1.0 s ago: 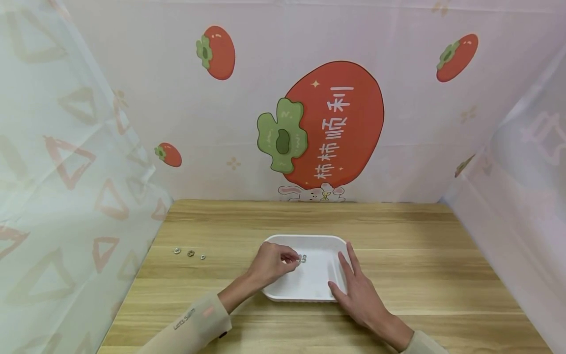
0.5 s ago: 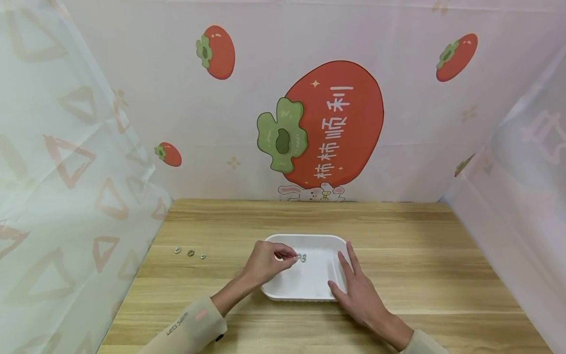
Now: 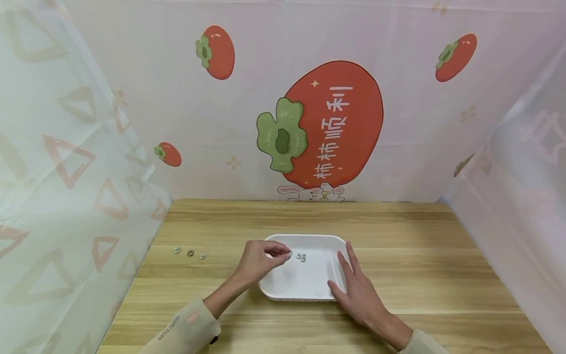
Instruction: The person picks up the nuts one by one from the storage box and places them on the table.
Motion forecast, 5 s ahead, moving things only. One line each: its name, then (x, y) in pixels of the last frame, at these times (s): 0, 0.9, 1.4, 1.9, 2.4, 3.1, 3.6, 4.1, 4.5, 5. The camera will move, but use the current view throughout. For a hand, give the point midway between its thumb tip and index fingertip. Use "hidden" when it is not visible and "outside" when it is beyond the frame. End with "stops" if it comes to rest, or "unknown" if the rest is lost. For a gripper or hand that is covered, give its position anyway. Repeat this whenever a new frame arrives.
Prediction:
small silver hex nut: (290, 253) (261, 244) (246, 242) (233, 239) (219, 236) (214, 241) (216, 247) (217, 252) stops
left hand: (286, 257) (257, 248) (241, 245) (228, 242) (214, 238) (208, 243) (209, 250) (209, 253) (210, 255) (208, 258)

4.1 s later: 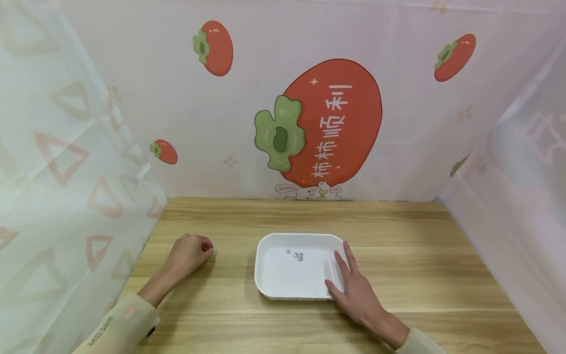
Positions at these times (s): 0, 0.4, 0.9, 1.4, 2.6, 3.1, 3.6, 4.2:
left hand: (205, 252) (207, 254) (205, 257) (204, 258) (238, 237) (258, 235) (281, 235) (293, 247)

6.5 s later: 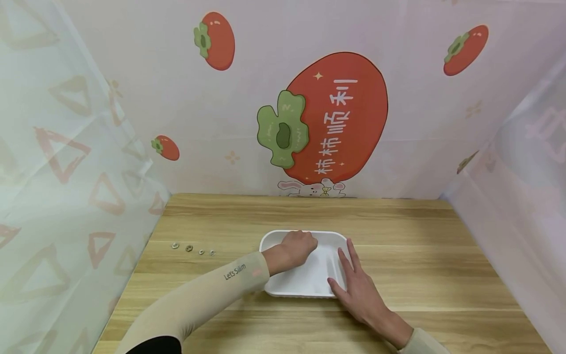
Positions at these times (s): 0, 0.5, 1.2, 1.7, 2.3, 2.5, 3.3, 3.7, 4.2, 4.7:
larger silver hex nut: hidden hidden (304, 256) (302, 254) (297, 249) (296, 248) (293, 246) (289, 246) (276, 244) (253, 243)
left hand: (302, 252) (301, 256) (297, 260) (296, 256) (291, 252) (289, 251) (288, 250) (283, 250) (272, 247) (249, 246)

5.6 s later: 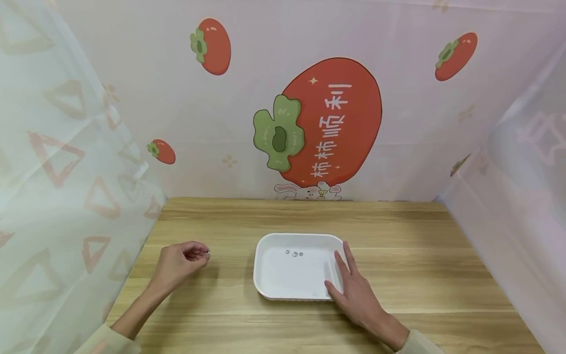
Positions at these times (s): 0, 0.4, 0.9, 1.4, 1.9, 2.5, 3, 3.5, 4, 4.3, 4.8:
larger silver hex nut: (209, 253) (187, 255) (167, 261) (163, 267) (162, 268) (161, 268) hidden hidden hidden (160, 267) (160, 267)
left hand: (203, 257) (180, 258) (161, 265) (155, 268) (152, 270) (153, 269) (153, 265) (178, 248) (209, 241) (229, 239) (253, 239)

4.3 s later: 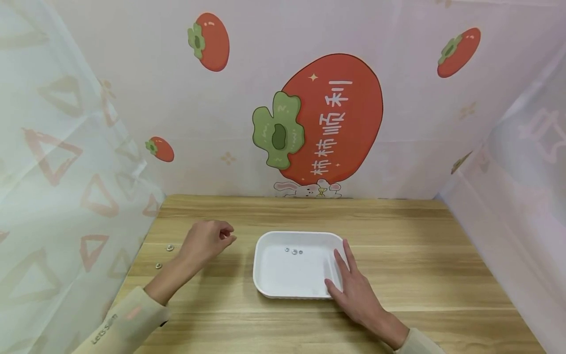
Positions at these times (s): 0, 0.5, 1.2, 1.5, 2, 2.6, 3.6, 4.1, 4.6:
left hand: (228, 238) (253, 238) (274, 245) (278, 247) stops

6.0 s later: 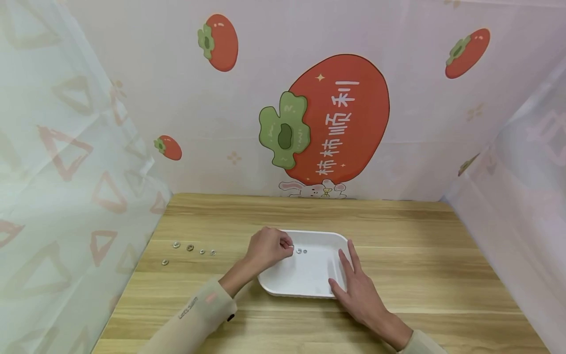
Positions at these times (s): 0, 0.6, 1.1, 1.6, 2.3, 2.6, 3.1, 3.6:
small silver hex nut: (292, 247) (287, 245) (284, 243) (272, 244) (259, 244) (247, 245) (227, 248) (204, 249)
left hand: (286, 250) (281, 249) (279, 247) (267, 248) (253, 247) (243, 249) (222, 251) (199, 253)

